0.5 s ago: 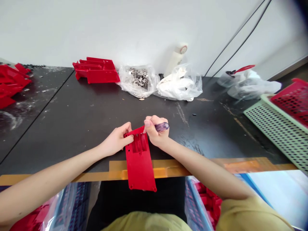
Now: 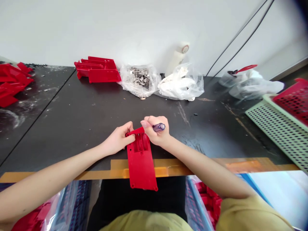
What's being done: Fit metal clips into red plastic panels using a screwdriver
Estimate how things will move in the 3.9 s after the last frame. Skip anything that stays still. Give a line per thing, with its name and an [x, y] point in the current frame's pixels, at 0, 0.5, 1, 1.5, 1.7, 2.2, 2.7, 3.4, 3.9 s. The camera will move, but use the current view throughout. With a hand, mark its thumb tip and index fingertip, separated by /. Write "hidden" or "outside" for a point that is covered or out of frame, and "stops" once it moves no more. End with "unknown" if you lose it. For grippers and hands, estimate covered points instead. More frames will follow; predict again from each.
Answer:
purple-handled screwdriver: [156, 128] [160, 129] [159, 127] [159, 127] [163, 129] [158, 131] [156, 134] [161, 121] [173, 134]
right hand: [140, 122]/[155, 131] [145, 121]/[154, 132] [149, 119]/[151, 129] [149, 122]/[150, 126] [149, 124]/[152, 131] [144, 124]/[151, 136] [140, 125]/[147, 138] [156, 102]/[157, 121] [160, 119]/[166, 132]

